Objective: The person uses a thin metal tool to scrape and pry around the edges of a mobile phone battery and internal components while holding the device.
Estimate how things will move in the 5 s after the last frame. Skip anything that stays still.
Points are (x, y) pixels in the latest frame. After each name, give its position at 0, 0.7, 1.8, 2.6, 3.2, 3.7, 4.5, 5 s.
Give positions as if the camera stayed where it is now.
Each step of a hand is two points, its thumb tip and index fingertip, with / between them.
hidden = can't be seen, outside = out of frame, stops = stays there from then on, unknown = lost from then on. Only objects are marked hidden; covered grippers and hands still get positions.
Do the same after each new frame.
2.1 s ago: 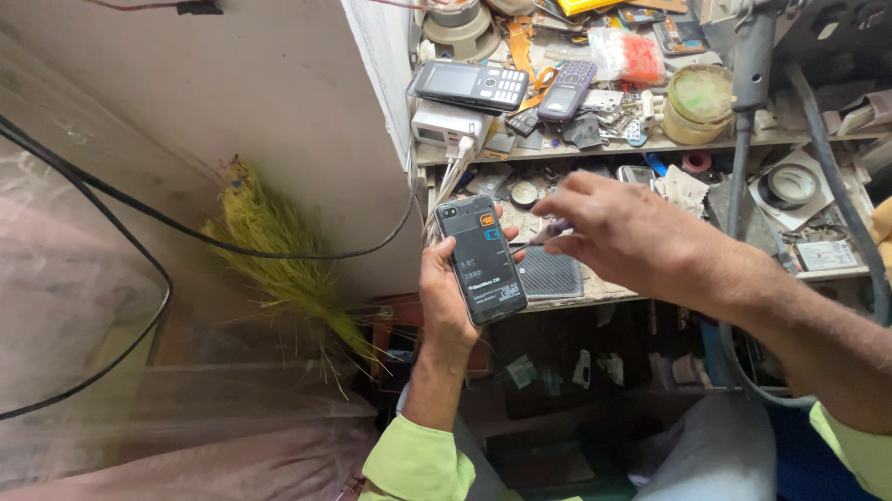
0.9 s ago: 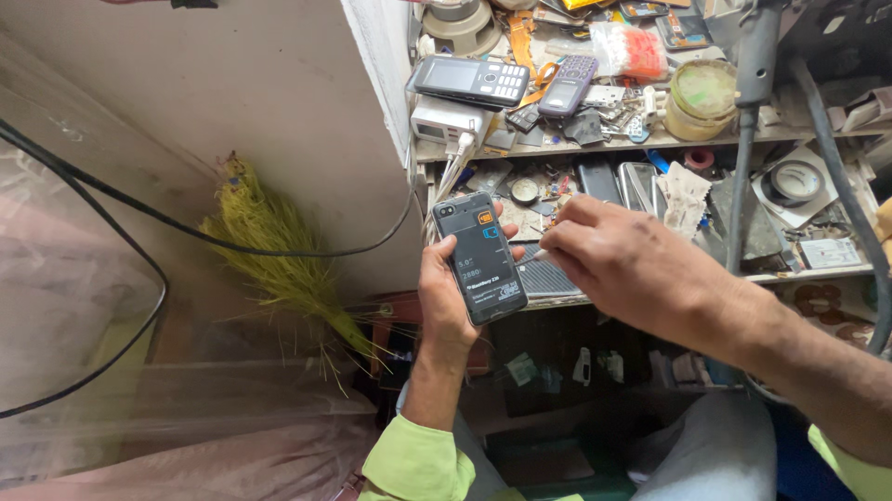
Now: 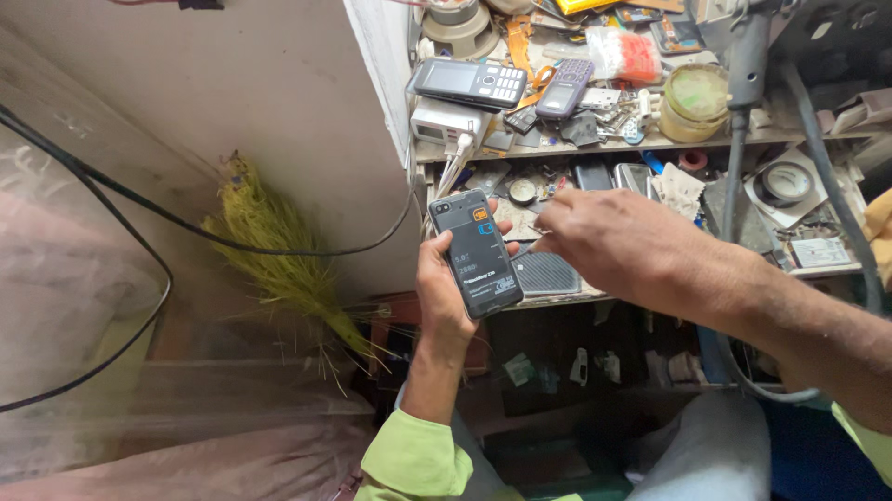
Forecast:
thin precision screwdriver: (537, 245) (535, 245) (543, 244) (548, 240) (550, 237) (498, 273) stops
left hand: (446, 234)/(485, 203) (446, 234)/(482, 202) (445, 235)/(481, 202) (444, 235)/(480, 203) (431, 232)/(477, 202) (428, 230)/(470, 200) (428, 230)/(466, 198) (434, 224)/(478, 195)
right hand: (545, 249)/(562, 236) (549, 247)/(544, 237) (550, 254)/(538, 238) (546, 245)/(546, 222) (557, 239)/(547, 226) (513, 276)/(503, 267) (507, 280)/(509, 261) (502, 276)/(511, 260)

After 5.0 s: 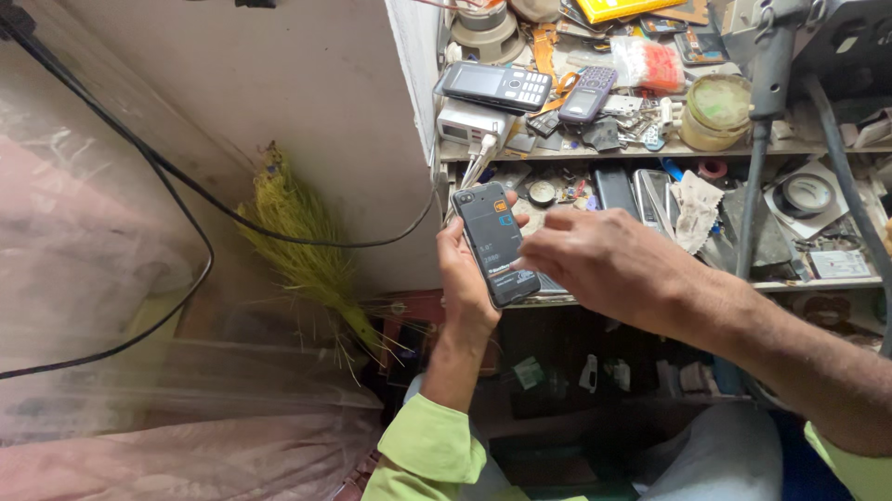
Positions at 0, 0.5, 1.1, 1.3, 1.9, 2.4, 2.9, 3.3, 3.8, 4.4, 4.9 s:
thin precision screwdriver: (520, 263) (524, 260) (528, 258) (529, 257) (529, 251) (520, 236) (519, 238) (529, 229) (534, 228) (543, 224) (528, 231)
left hand: (456, 220)/(499, 193) (459, 220)/(504, 195) (458, 221)/(505, 195) (457, 223)/(502, 197) (458, 223)/(504, 197) (462, 222)/(515, 200) (467, 223)/(514, 201) (461, 221)/(506, 202) (470, 219)/(518, 202) stops
right hand: (522, 270)/(532, 256) (527, 267)/(533, 251) (534, 251)/(530, 232) (539, 252)/(528, 228) (540, 257)/(530, 243) (536, 236)/(528, 230) (528, 246)/(529, 235) (521, 235)/(531, 202) (534, 227)/(549, 216) (540, 236)/(534, 205) (538, 229)/(547, 220)

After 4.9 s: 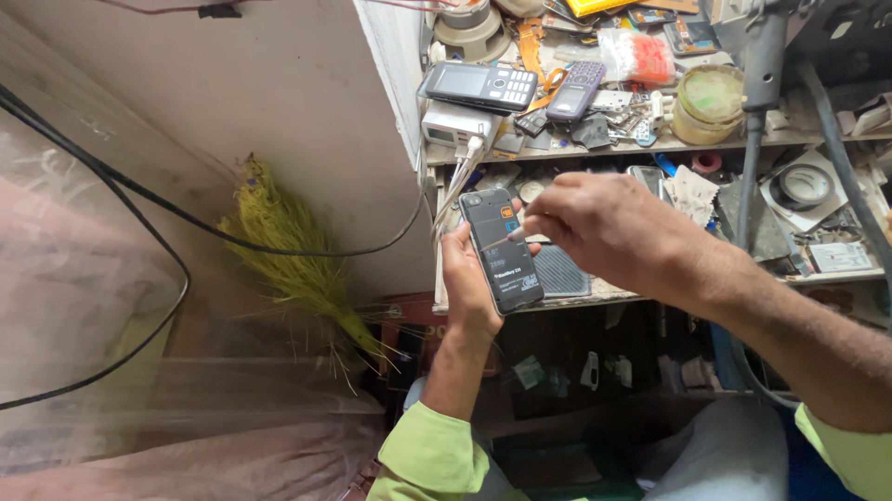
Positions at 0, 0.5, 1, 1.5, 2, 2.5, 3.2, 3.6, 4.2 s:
thin precision screwdriver: (520, 234) (519, 233) (528, 226) (529, 280) (528, 288) (522, 278) (526, 274) stops
left hand: (462, 224)/(511, 205) (463, 224)/(508, 205) (460, 224)/(508, 203) (450, 225)/(496, 194) (451, 224)/(492, 194) (453, 221)/(495, 192) (448, 215)/(496, 188) (446, 216)/(489, 188) (445, 218)/(487, 190)
right hand: (530, 231)/(538, 221) (525, 237)/(518, 225) (540, 226)/(528, 214) (556, 285)/(536, 273) (541, 295)/(546, 280) (533, 289)/(526, 278) (533, 279)/(532, 262) (536, 269)/(542, 250) (541, 284)/(523, 259)

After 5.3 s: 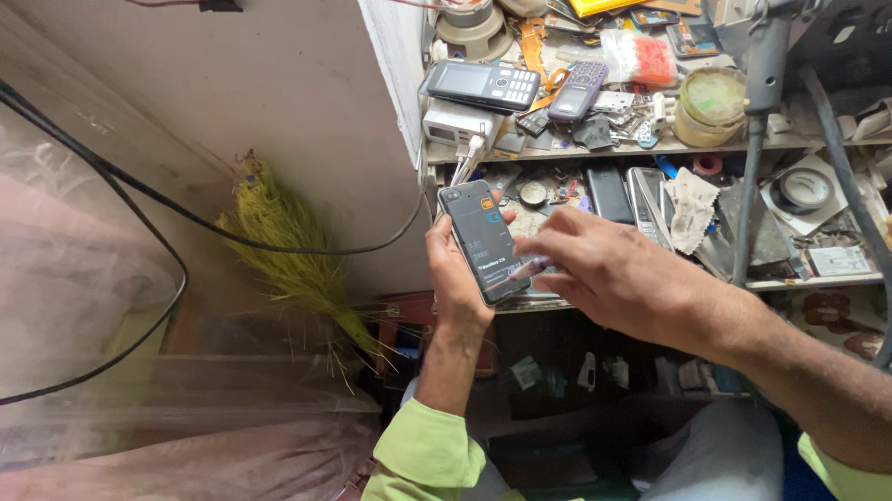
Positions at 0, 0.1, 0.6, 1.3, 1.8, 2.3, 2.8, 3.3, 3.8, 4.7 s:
thin precision screwdriver: (534, 266) (532, 273) (550, 257) (564, 266) (558, 270) (562, 264) (567, 270) (564, 261) (578, 256) (578, 252)
right hand: (536, 284)/(522, 256) (532, 277)/(535, 264) (565, 263)/(559, 249) (587, 269)/(575, 261) (559, 268)/(575, 246) (570, 262)/(577, 234) (576, 273)/(585, 262) (572, 268)/(563, 256) (583, 269)/(570, 230) (592, 257)/(581, 247)

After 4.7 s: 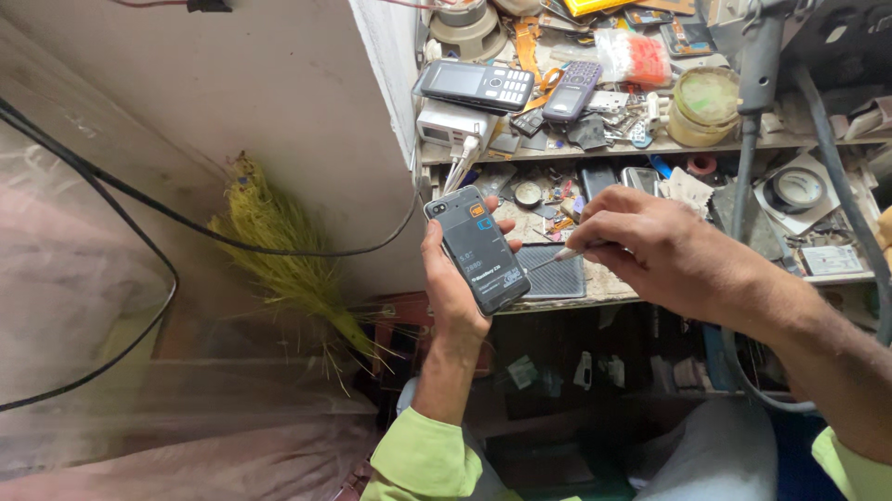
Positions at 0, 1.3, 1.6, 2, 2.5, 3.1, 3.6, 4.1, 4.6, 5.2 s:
black BlackBerry smartphone: (477, 250) (489, 262) (512, 273) (517, 277) (521, 276) (535, 281) stops
thin precision screwdriver: (573, 252) (628, 268) stops
orange-edged smartphone: (404, 342) (404, 342) (404, 342) (404, 342) (404, 342) (404, 342) (404, 342) (406, 326) (400, 390) (358, 472)
left hand: (427, 223)/(479, 199) (465, 247)/(473, 215) (504, 270)/(474, 238) (508, 286)/(466, 248) (511, 296)/(476, 260) (360, 368)/(352, 362) (414, 374)/(386, 361) (423, 389)/(391, 370) (414, 423)/(366, 394) (415, 490)/(361, 459)
right hand: (587, 258)/(576, 247) (551, 326)/(577, 277) (593, 296)/(583, 265) (597, 299)/(583, 269) (596, 303)/(578, 268) (608, 349)/(602, 303) (656, 467)/(647, 438) (679, 461)/(675, 435) (633, 471)/(625, 442) outside/(566, 474)

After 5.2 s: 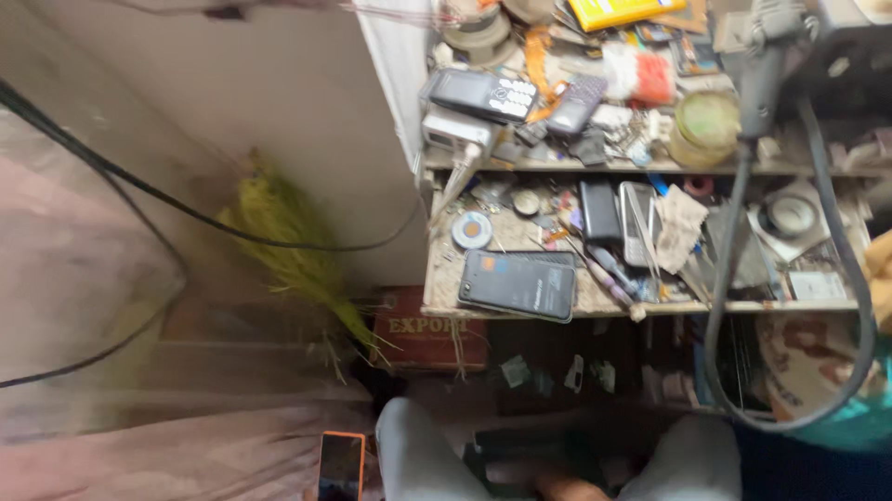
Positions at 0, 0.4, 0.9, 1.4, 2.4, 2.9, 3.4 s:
orange-edged smartphone: (340, 468) outside outside outside outside outside outside
left hand: (396, 489)/(346, 458) outside outside outside outside outside outside
right hand: outside/(540, 479) (556, 500)/(545, 475) (560, 444)/(547, 423) outside (217, 403)/(214, 400) (225, 371)/(224, 374) (239, 373)/(237, 371)

